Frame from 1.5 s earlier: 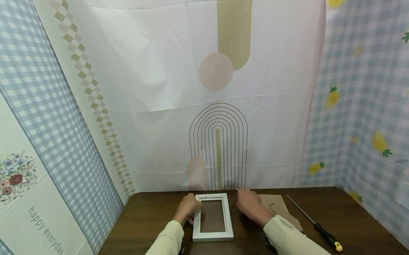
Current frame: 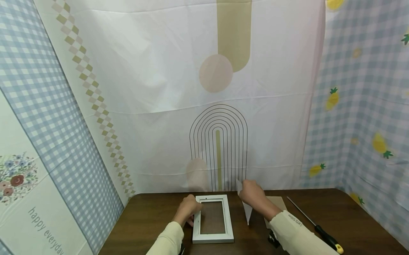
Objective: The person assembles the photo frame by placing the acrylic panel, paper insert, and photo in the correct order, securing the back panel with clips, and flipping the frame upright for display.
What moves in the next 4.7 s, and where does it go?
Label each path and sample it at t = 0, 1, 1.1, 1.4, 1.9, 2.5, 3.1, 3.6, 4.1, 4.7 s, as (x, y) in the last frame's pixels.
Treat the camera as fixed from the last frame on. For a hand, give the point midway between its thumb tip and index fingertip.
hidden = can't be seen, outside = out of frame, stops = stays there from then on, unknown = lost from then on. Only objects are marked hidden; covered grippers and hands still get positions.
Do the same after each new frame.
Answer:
white paper sheet: (247, 208) (237, 202) (237, 202) (234, 203) (231, 205) (230, 209) (230, 210) (229, 210) (226, 211) (223, 213)
right hand: (246, 194) (241, 191) (240, 191) (238, 192) (234, 193) (233, 195) (232, 195) (231, 197) (229, 198) (228, 201)

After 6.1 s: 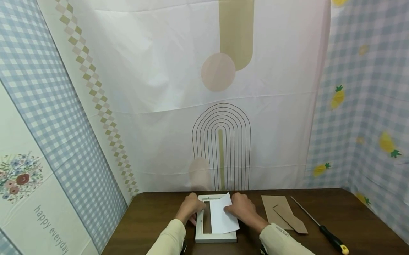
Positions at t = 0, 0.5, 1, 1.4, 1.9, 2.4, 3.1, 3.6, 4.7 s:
right hand: (232, 208) (228, 210) (226, 211) (225, 211) (225, 211) (225, 210) (234, 206) (242, 205) (257, 206)

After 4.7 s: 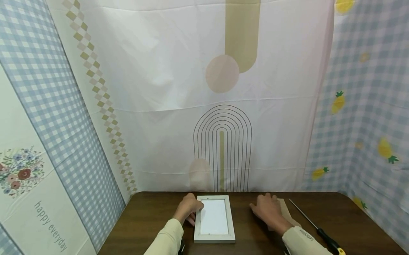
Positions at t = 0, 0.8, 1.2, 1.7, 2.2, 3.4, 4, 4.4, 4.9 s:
brown cardboard back panel with stand: (283, 209) (283, 209) (283, 209) (275, 218) (273, 216) (270, 214) (267, 213) (262, 213) (256, 213)
right hand: (256, 207) (267, 209) (268, 213) (270, 213) (270, 212) (269, 211) (265, 208) (261, 208) (255, 208)

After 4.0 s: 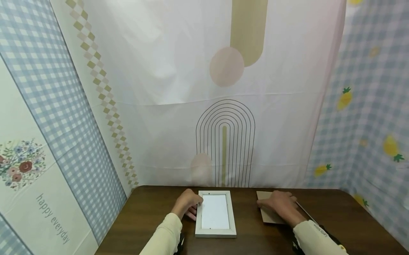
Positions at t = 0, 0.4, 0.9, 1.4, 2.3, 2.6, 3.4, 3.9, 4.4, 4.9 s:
brown cardboard back panel with stand: (272, 211) (267, 210) (261, 211) (256, 213) (247, 214) (246, 215) (237, 217) (231, 218) (228, 217) (225, 218)
right hand: (266, 204) (263, 204) (257, 204) (252, 205) (244, 207) (243, 207) (236, 207) (231, 208) (229, 209) (225, 207)

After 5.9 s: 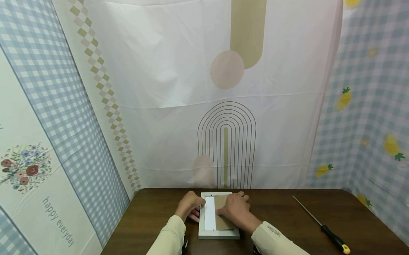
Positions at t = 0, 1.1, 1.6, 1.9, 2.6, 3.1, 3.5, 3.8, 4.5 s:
brown cardboard back panel with stand: (225, 217) (220, 217) (218, 216) (218, 216) (216, 216) (216, 216) (217, 214) stops
right hand: (226, 208) (224, 208) (223, 209) (223, 209) (222, 208) (222, 209) (224, 205) (231, 201) (251, 195)

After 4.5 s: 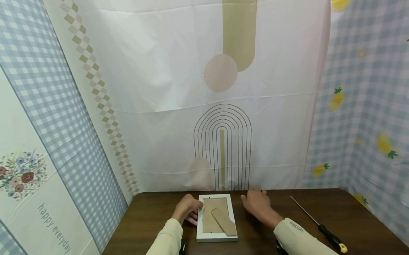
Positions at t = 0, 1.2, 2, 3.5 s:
right hand: (248, 197) (275, 198) (282, 197) (290, 198)

